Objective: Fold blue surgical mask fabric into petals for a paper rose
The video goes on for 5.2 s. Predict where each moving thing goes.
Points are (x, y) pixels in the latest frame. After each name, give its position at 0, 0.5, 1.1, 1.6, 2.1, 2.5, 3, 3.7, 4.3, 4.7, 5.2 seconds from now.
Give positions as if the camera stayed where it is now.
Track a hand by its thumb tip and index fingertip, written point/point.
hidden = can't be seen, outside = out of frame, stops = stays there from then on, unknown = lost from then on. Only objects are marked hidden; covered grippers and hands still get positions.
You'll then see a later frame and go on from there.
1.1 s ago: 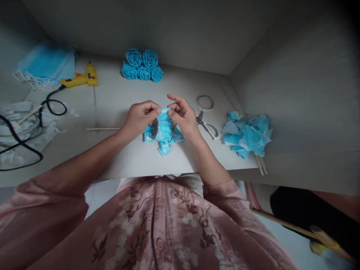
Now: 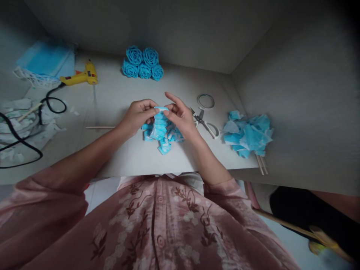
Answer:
pleated blue mask fabric strip: (160, 122) (161, 123) (159, 125) (163, 119) (163, 116) (164, 111) (163, 106) (160, 99) (157, 102) (156, 104) (159, 98)
blue and white mask fabric square: hidden hidden hidden hidden hidden hidden hidden hidden (192, 130) (192, 130) (186, 126)
left hand: (160, 111)/(157, 112) (160, 113)/(158, 114) (158, 114)/(157, 115) (157, 105)/(158, 108) (158, 107)/(155, 112) (157, 101)/(157, 109) (159, 102)/(156, 109) (154, 102)/(155, 98) unknown
right hand: (163, 110)/(162, 94) (163, 111)/(161, 97) (161, 112)/(159, 99) (164, 109)/(165, 93) (170, 103)/(169, 91) (165, 106)/(167, 92) (164, 108)/(167, 93) (164, 107)/(166, 93) (195, 88)/(196, 79) (194, 128)/(189, 120) (194, 136)/(188, 130)

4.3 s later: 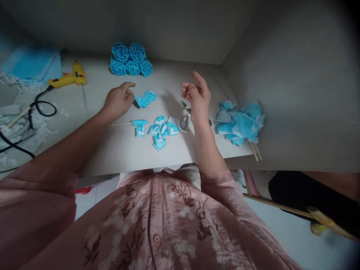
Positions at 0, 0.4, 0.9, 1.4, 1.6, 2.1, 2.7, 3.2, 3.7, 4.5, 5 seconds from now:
blue and white mask fabric square: (184, 122) (184, 122) (179, 120) (168, 103) (164, 103) (153, 103) (151, 104) (151, 105) (144, 100) (153, 108) (153, 113)
right hand: (183, 80)/(184, 71) (187, 120)/(181, 113) (187, 129)/(181, 123) (184, 123)/(182, 107) (170, 109)/(167, 96) (153, 107)/(156, 91) (155, 109)/(156, 93) (158, 100)/(158, 89) (163, 96)/(160, 94) (152, 112)/(153, 95) (156, 108)/(156, 93)

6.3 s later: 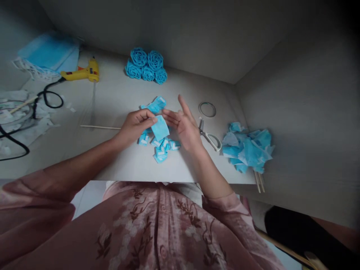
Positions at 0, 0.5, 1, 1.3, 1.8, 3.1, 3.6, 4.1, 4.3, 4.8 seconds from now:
blue and white mask fabric square: (160, 127) (160, 121) (163, 118) (161, 119) (161, 127) (158, 114) (156, 111) (157, 109) (157, 109) (159, 112)
left hand: (160, 121)/(153, 123) (151, 109)/(150, 107) (158, 119)/(157, 119) (160, 120)/(154, 118) (160, 125)/(154, 130) (158, 117)/(152, 121) (155, 113)/(150, 119) (160, 117)/(154, 123) (160, 118)/(158, 123) (162, 122)/(158, 125)
right hand: (175, 110)/(176, 95) (160, 124)/(165, 103) (168, 116)/(171, 100) (167, 118)/(171, 96) (168, 117)/(171, 97) (164, 119)/(165, 104) (166, 121)/(164, 105) (162, 123)/(161, 121) (164, 120)/(164, 119) (163, 119)/(165, 106)

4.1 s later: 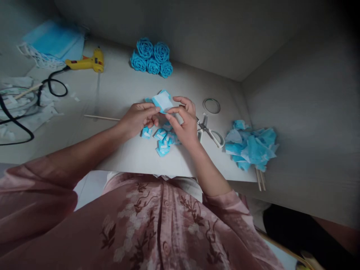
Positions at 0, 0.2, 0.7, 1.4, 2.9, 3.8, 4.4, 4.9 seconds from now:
blue and white mask fabric square: (163, 101) (163, 101) (164, 104) (169, 106) (166, 115) (168, 119) (165, 113) (163, 108)
left hand: (165, 109)/(159, 116) (165, 111)/(163, 116) (166, 115)/(162, 118) (166, 110)/(163, 116) (162, 113)/(162, 118) (166, 118)/(161, 123) (166, 116)/(159, 120) (164, 111)/(157, 115)
right hand: (166, 115)/(166, 114) (169, 112)/(168, 113) (167, 111)/(170, 99) (167, 113)/(170, 100) (163, 117)/(164, 105) (170, 109)/(170, 96) (171, 110)/(170, 95) (164, 118)/(163, 118)

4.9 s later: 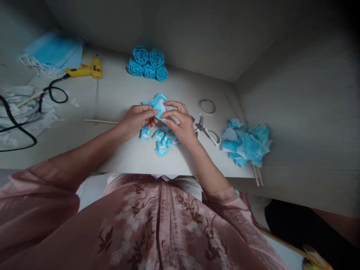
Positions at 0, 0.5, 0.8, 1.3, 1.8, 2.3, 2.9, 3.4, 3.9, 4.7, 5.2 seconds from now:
blue and white mask fabric square: (160, 110) (160, 110) (162, 111) (162, 112) (163, 121) (161, 120) (161, 119) (160, 117) (159, 116) (159, 113) (170, 121)
left hand: (161, 113)/(155, 117) (162, 114)/(156, 120) (163, 116)/(156, 122) (163, 118)/(159, 120) (165, 127)/(157, 127) (164, 123)/(158, 124) (165, 121)/(158, 122) (163, 120)/(158, 122) (161, 119)/(157, 119) (160, 117)/(157, 118) (173, 125)/(166, 125)
right hand: (162, 119)/(161, 119) (163, 115)/(164, 116) (164, 115)/(164, 109) (162, 116)/(162, 104) (160, 118)/(161, 116) (165, 118)/(158, 117) (168, 116)/(158, 115) (163, 117)/(161, 103) (174, 108)/(172, 95) (200, 123)/(195, 122) (202, 116)/(197, 117)

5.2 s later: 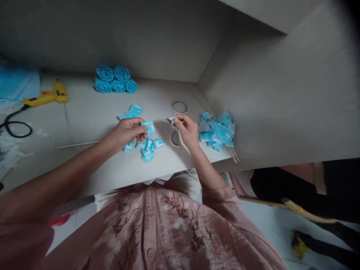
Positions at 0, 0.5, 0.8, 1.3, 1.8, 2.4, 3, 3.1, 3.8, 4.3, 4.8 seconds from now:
blue and white mask fabric square: (147, 127) (148, 130) (147, 129) (147, 130) (145, 126) (144, 128) (144, 130) (143, 129) (145, 126) (150, 135) (149, 141)
left hand: (150, 131)/(145, 132) (149, 133)/(146, 134) (148, 132)/(146, 133) (148, 133)/(144, 135) (146, 129)/(144, 133) (147, 133)/(141, 134) (144, 128)/(140, 129) (144, 127)/(141, 128) (143, 126)/(141, 128) (148, 134)/(145, 136) (149, 138)/(144, 144)
right hand: (175, 117)/(172, 119) (153, 130)/(148, 131) (152, 130)/(149, 132) (155, 126)/(146, 116) (146, 122)/(141, 115) (147, 124)/(145, 113) (169, 108)/(165, 105) (176, 107)/(174, 105) (176, 122)/(173, 123) (172, 119)/(169, 120) (155, 136)/(149, 136)

